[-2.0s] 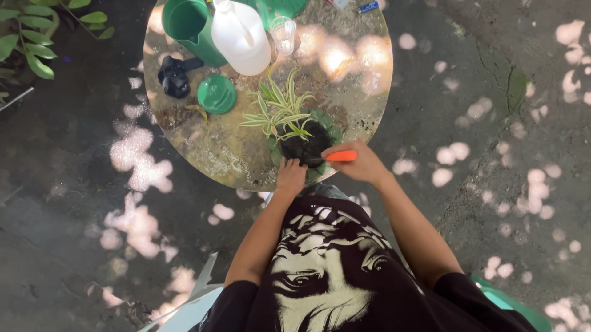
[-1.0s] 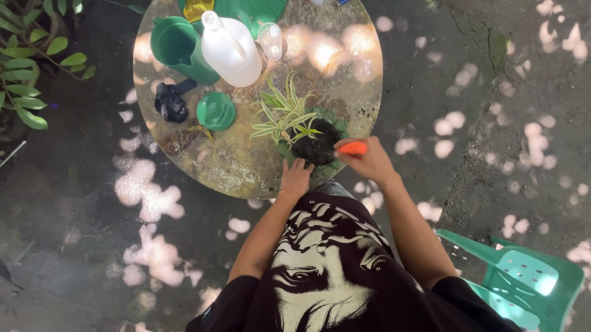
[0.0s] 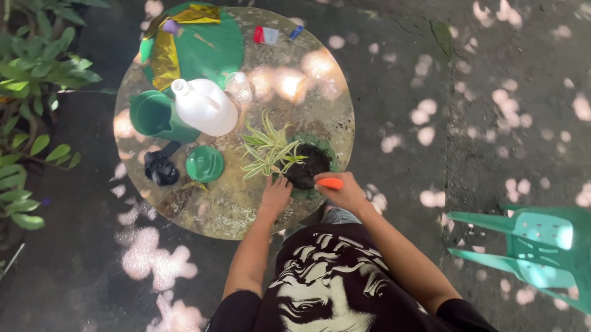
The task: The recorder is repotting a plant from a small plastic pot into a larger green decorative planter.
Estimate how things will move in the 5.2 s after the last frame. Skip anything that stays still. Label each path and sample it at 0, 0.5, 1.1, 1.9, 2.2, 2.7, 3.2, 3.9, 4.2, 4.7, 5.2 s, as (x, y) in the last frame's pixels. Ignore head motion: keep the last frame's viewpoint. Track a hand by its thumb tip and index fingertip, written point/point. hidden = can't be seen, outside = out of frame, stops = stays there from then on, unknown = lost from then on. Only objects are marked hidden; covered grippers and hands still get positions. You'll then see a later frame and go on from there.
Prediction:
orange-handled knife: (324, 184) (328, 189) (349, 179) (352, 187) (345, 189) (337, 191) (331, 186) (326, 185) (331, 187) (325, 189) (333, 185)
variegated plant with root ball: (277, 153) (278, 153) (290, 177) (291, 160) (289, 161) (287, 166) (286, 167) (284, 167) (284, 167) (282, 168) (289, 156)
green scalloped planter: (307, 166) (307, 167) (318, 171) (325, 174) stops
left hand: (287, 197)/(288, 185) (283, 192)/(288, 182) (319, 211)/(315, 198) (300, 190)/(305, 170) (302, 192)/(305, 171) (302, 201)/(303, 182) (301, 206)/(302, 193) (300, 207)/(302, 192) (299, 208)/(302, 192) (299, 204)/(299, 183) (303, 188)/(306, 166)
right hand: (318, 187)/(317, 178) (325, 196)/(322, 184) (346, 185)/(344, 176) (351, 193)/(346, 183) (342, 196)/(337, 188) (334, 196)/(332, 186) (329, 194)/(326, 184) (323, 191)/(320, 181) (327, 195)/(324, 187) (321, 197)/(319, 186) (329, 191)/(328, 181)

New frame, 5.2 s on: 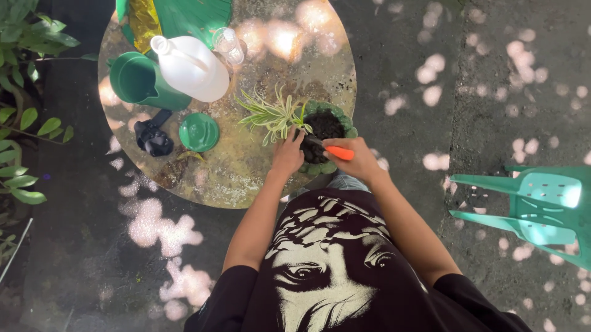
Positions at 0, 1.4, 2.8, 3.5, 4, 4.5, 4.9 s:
orange-handled knife: (330, 148) (339, 137) (356, 139) (363, 156) (370, 141) (377, 119) (369, 108)
variegated plant with root ball: (283, 118) (284, 117) (281, 134) (281, 134) (283, 133) (308, 126) (324, 145)
left hand: (300, 153)/(302, 129) (297, 146)/(298, 128) (329, 182)/(322, 163) (334, 187)/(332, 164) (301, 145)/(280, 141) (313, 140)/(310, 139) (328, 153)/(326, 148)
right hand: (326, 155)/(325, 145) (338, 147)/(329, 139) (355, 146)/(349, 136) (361, 161)/(358, 152) (371, 148)/(364, 139) (376, 127)/(369, 120) (367, 114)/(360, 108)

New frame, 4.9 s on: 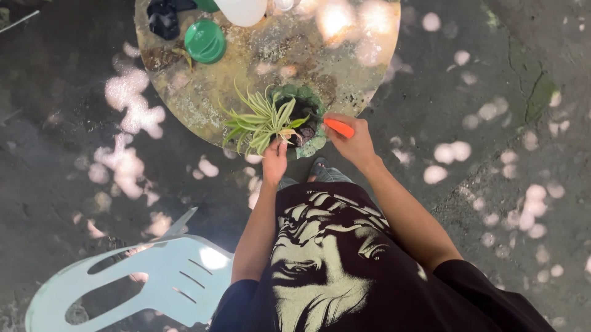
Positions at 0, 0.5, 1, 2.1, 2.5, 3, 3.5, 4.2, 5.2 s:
orange-handled knife: (331, 124) (326, 110) (317, 121) (322, 109) (340, 125) (307, 152) (285, 167) (291, 157) (295, 162)
variegated plant with root ball: (268, 124) (271, 129) (270, 127) (259, 132) (262, 124) (261, 112) (282, 98) stops
left hand: (285, 141)/(288, 136) (285, 147)/(281, 140) (287, 145)/(285, 140) (268, 157)/(265, 151) (261, 136)/(262, 127) (266, 134)/(266, 122) (281, 117)/(289, 113) (285, 115)/(290, 109) (286, 113)/(287, 107)
right hand: (325, 128)/(325, 119) (320, 113)/(322, 105) (314, 128)/(312, 116) (319, 116)/(319, 105) (332, 127)/(333, 121) (302, 154)/(306, 148) (277, 169)/(285, 159) (285, 158)/(292, 148) (292, 161)/(296, 154)

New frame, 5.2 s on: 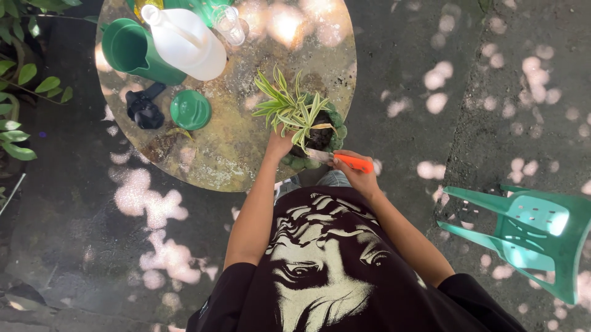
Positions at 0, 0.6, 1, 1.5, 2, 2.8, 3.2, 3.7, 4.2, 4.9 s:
orange-handled knife: (339, 160) (340, 151) (345, 146) (347, 135) (343, 122) (349, 109) (355, 110) (358, 122) (363, 132) (360, 131)
variegated plant with root ball: (295, 111) (295, 114) (293, 115) (291, 116) (285, 118) (285, 119) (282, 123) stops
left hand: (297, 126)/(293, 121) (294, 130)/(293, 125) (294, 131)/(292, 126) (294, 133)/(291, 129) (293, 145)/(292, 142) (318, 144)/(295, 132) (315, 147)/(298, 136) (320, 156)/(313, 145) (333, 156)/(323, 143) (351, 156)/(335, 143)
right hand: (336, 160)/(334, 152) (335, 155)/(336, 147) (343, 149)/(341, 142) (347, 140)/(345, 132) (345, 125)/(342, 120) (349, 115)/(346, 105) (359, 119)/(351, 109) (366, 136)/(362, 132) (380, 152)/(368, 137) (389, 147)/(372, 135)

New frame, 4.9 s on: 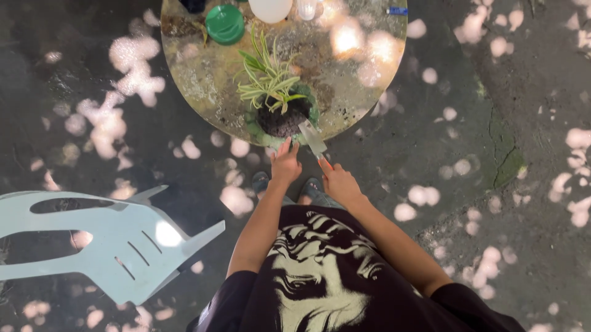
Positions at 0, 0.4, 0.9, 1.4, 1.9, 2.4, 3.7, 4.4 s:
orange-handled knife: (316, 146) (321, 153) (330, 156) (317, 154) (330, 159) (349, 134) (316, 107) (295, 122)
right hand: (325, 178)/(322, 157) (330, 184)/(325, 162) (347, 175)/(340, 159) (340, 165)/(332, 165) (358, 171)/(347, 161) (350, 162)/(355, 148) (311, 108)/(312, 106) (294, 125)/(293, 118)

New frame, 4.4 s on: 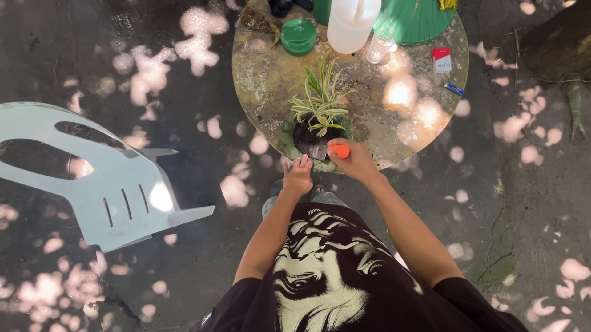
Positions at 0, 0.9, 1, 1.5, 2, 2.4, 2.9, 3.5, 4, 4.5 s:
orange-handled knife: (331, 150) (315, 152) (314, 152) (309, 151) (318, 151) (316, 151) (315, 153) (328, 155) (323, 162) (339, 168)
right hand: (330, 152)/(331, 145) (317, 159)/(313, 147) (314, 157)/(311, 147) (308, 158)/(306, 144) (320, 158)/(317, 147) (316, 157)/(314, 144) (314, 158)/(312, 146) (330, 162)/(327, 151) (324, 169)/(319, 158) (343, 176)/(336, 165)

